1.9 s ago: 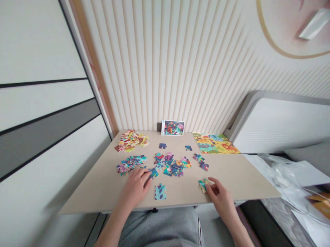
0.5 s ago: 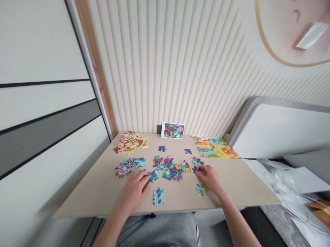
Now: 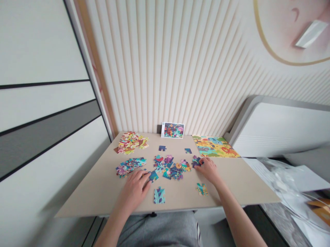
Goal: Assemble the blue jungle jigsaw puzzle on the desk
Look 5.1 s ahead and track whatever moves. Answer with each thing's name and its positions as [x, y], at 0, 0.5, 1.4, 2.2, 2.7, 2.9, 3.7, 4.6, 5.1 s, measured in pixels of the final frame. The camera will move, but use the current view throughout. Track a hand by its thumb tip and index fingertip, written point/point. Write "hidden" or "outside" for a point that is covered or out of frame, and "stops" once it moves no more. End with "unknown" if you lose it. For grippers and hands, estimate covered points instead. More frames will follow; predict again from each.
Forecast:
bunch of blue jungle puzzle pieces: [172, 167] [172, 167] [172, 167] [169, 167] [167, 163] [164, 164] [169, 161] [169, 165] [168, 170]
purple puzzle piece: [196, 163] [197, 162] [189, 166] [179, 169] hidden hidden hidden hidden hidden
right hand: [197, 167]/[199, 163] [195, 165]/[195, 156] [185, 170]/[184, 159] [175, 175]/[176, 161] [170, 168]/[171, 152] [167, 166]/[169, 151] [171, 160]/[173, 149] [169, 168]/[171, 154] [167, 176]/[167, 159]

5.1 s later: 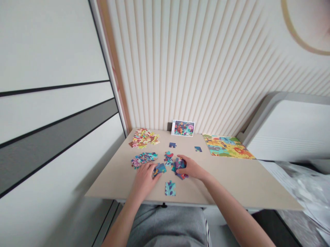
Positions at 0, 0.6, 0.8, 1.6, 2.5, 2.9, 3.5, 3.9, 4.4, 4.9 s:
bunch of blue jungle puzzle pieces: [178, 165] [171, 160] [170, 159] [168, 163] [175, 162] [190, 164] [192, 165] [193, 165] [193, 165] [199, 166]
left hand: [160, 173]/[159, 166] [160, 173]/[160, 166] [159, 173]/[160, 166] [159, 173]/[159, 167] [170, 168]/[171, 161] [184, 163]/[188, 154] [184, 164]/[187, 157] [184, 168]/[186, 159] [186, 168]/[187, 160] [192, 169]/[193, 161]
right hand: [178, 171]/[178, 155] [170, 167]/[170, 150] [167, 166]/[167, 147] [167, 171]/[165, 152] [174, 166]/[176, 151] [190, 163]/[189, 151] [196, 173]/[193, 157] [203, 166]/[200, 159] [211, 163]/[208, 158] [215, 166]/[211, 160]

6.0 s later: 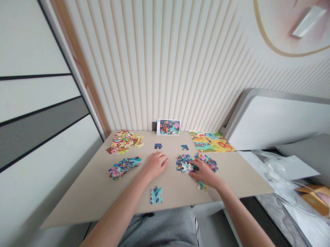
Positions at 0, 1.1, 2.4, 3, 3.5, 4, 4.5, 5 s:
turquoise leaf-pattern puzzle piece: [156, 196] [156, 196] [156, 196] [156, 196] [156, 196] [156, 196] [157, 196] [156, 188]
bunch of blue jungle puzzle pieces: [187, 164] [186, 164] [205, 163] [211, 164] stops
left hand: [167, 161]/[169, 161] [168, 164]/[170, 165] [168, 165]/[170, 165] [162, 156]/[164, 152] [159, 155]/[160, 150] [159, 154]/[160, 148] [157, 198]/[162, 196] [153, 194]/[161, 187]
right hand: [192, 173]/[187, 163] [212, 167]/[208, 160] [196, 167]/[192, 162] [195, 160]/[191, 156] [185, 154]/[184, 150] [186, 156]/[185, 150] [205, 189]/[201, 182] [204, 188]/[198, 182]

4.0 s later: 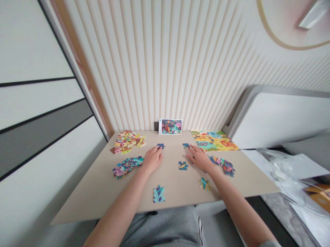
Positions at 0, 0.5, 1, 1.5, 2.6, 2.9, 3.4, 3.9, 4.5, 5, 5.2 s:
turquoise leaf-pattern puzzle piece: [159, 194] [160, 195] [158, 186] stops
blue puzzle piece with orange patch: [183, 165] [183, 165] [183, 165] [183, 165] [183, 165] [183, 165] [183, 165] [182, 160] [177, 154] [179, 156] [178, 160]
blue edge puzzle piece: hidden hidden hidden hidden [206, 150] [188, 151] [167, 154] [166, 157] [170, 161] [164, 159] [164, 158]
left hand: [161, 154]/[163, 148] [160, 197]/[164, 194] [156, 193]/[164, 186] [155, 195]/[163, 190] [155, 192]/[161, 184] [168, 168]/[171, 160] [167, 156]/[164, 150] [165, 154]/[169, 151] [170, 158]/[169, 151] [164, 151]/[166, 152] [163, 151]/[166, 151]
right hand: [188, 155]/[187, 150] [207, 188]/[203, 181] [206, 187]/[200, 181] [215, 180]/[208, 174] [207, 148]/[209, 148] [190, 150]/[188, 147] [179, 164]/[179, 159] [179, 159]/[178, 155] [179, 151]/[177, 149] [177, 152]/[175, 153] [176, 156]/[172, 152]

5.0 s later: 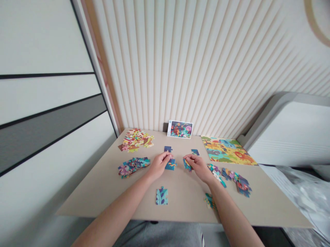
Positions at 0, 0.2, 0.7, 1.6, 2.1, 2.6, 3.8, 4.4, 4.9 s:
blue puzzle piece with orange patch: [187, 164] [186, 168] [184, 169] [183, 170] [183, 171] [183, 172] [182, 166] [182, 173] [179, 162]
blue edge puzzle piece: [171, 164] [171, 163] [173, 167] [173, 168] [173, 170] [173, 172] [176, 160] [174, 165] [169, 160]
left hand: [172, 155]/[174, 157] [171, 156]/[174, 156] [175, 159]/[177, 161] [174, 160]/[177, 161] [176, 162]/[178, 163] [179, 169]/[179, 168] [181, 167]/[180, 165] [180, 169]/[178, 167] [176, 160]/[173, 158]
right hand: [186, 158]/[183, 160] [184, 163]/[180, 158] [181, 168]/[178, 157] [181, 169]/[177, 157] [179, 170]/[176, 160] [180, 173]/[178, 154] [184, 159]/[182, 163] [181, 165]/[181, 169] [181, 164]/[182, 166]

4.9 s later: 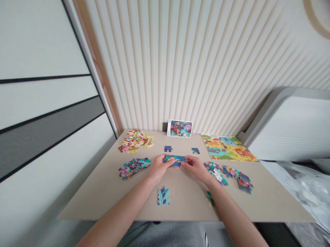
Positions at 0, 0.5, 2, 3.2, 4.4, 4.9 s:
bunch of blue jungle puzzle pieces: [226, 174] [226, 174] [226, 174] [226, 174] [229, 178] [237, 181]
left hand: [176, 160]/[174, 158] [176, 160]/[175, 159] [174, 164]/[173, 163] [175, 170]/[176, 164] [174, 168]/[179, 167] [174, 169]/[180, 166]
right hand: [182, 163]/[183, 165] [181, 164]/[180, 165] [181, 168]/[179, 162] [212, 165]/[213, 159] [217, 174]/[219, 167] [221, 184]/[215, 177]

